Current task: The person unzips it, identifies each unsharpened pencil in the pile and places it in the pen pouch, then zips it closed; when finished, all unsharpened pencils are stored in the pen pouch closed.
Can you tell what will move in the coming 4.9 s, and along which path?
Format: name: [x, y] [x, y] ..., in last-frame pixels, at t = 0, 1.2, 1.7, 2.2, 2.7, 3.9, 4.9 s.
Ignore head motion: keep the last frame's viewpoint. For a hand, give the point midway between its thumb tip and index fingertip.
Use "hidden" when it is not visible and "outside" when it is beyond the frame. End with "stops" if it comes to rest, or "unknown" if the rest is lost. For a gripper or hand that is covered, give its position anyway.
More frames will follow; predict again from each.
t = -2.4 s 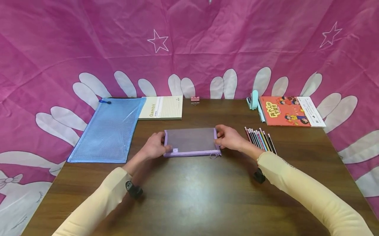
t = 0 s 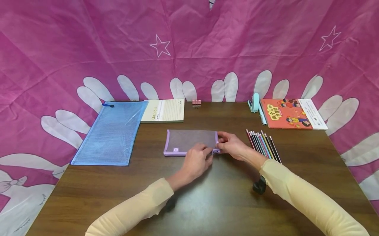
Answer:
purple mesh pen pouch: [191, 143] [200, 142] [200, 142] [200, 142] [199, 143] [196, 148] [193, 152]
left hand: [210, 154] [175, 154] [167, 155] [167, 156] [182, 152] [197, 151] [196, 147]
right hand: [214, 140] [222, 140] [222, 140] [223, 139] [221, 138] [245, 138] [247, 141]

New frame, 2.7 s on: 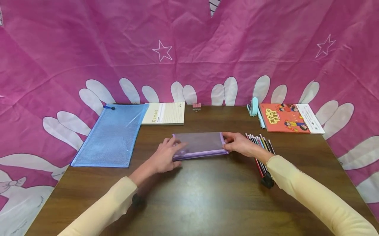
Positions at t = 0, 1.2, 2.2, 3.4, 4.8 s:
purple mesh pen pouch: [199, 145] [196, 150] [194, 154] stops
red pencil: [254, 155] [254, 155] [254, 156] [240, 151] [206, 146]
left hand: [182, 154] [198, 153] [196, 149] [195, 147] [197, 145]
right hand: [221, 141] [244, 140] [246, 144] [237, 137] [207, 138]

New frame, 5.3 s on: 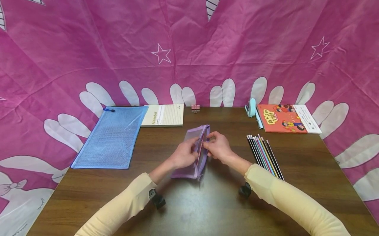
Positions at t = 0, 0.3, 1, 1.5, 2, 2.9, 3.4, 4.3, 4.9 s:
black striped pencil: [258, 157] [258, 157] [258, 157] [258, 157] [258, 157] [258, 157] [257, 156] [256, 152] [238, 144]
left hand: [196, 146] [194, 143] [190, 138] [196, 143] [199, 147] stops
right hand: [203, 141] [211, 137] [242, 134] [252, 142] [256, 147] [252, 147] [251, 146] [249, 141] [239, 132]

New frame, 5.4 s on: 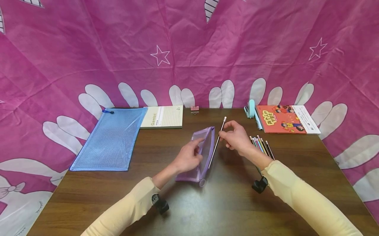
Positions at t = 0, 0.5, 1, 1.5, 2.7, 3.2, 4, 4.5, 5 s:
black striped pencil: [217, 142] [208, 146] [207, 148] [204, 149] hidden hidden hidden hidden hidden
right hand: [220, 131] [211, 136] [209, 140] [208, 139] [252, 143] [259, 149] [262, 151] stops

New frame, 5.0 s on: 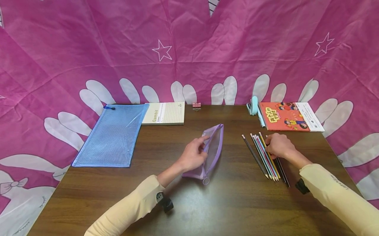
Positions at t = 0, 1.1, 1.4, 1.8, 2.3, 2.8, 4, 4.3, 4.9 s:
yellow pencil: [269, 155] [258, 146] [244, 141] [228, 137] [216, 143] [213, 145] hidden hidden hidden
right hand: [265, 147] [255, 138] [244, 133] [229, 130] [217, 137] [213, 141] [246, 134] [265, 141] [269, 146]

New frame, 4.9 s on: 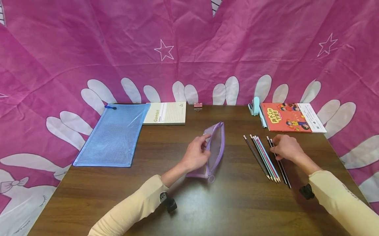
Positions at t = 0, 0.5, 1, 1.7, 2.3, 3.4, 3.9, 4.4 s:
black striped pencil: [277, 161] [277, 160] [275, 158] [254, 144] [228, 140] [210, 148] hidden hidden
right hand: [271, 147] [268, 146] [268, 146] [256, 132] [232, 128] [216, 139] [242, 132] [275, 144]

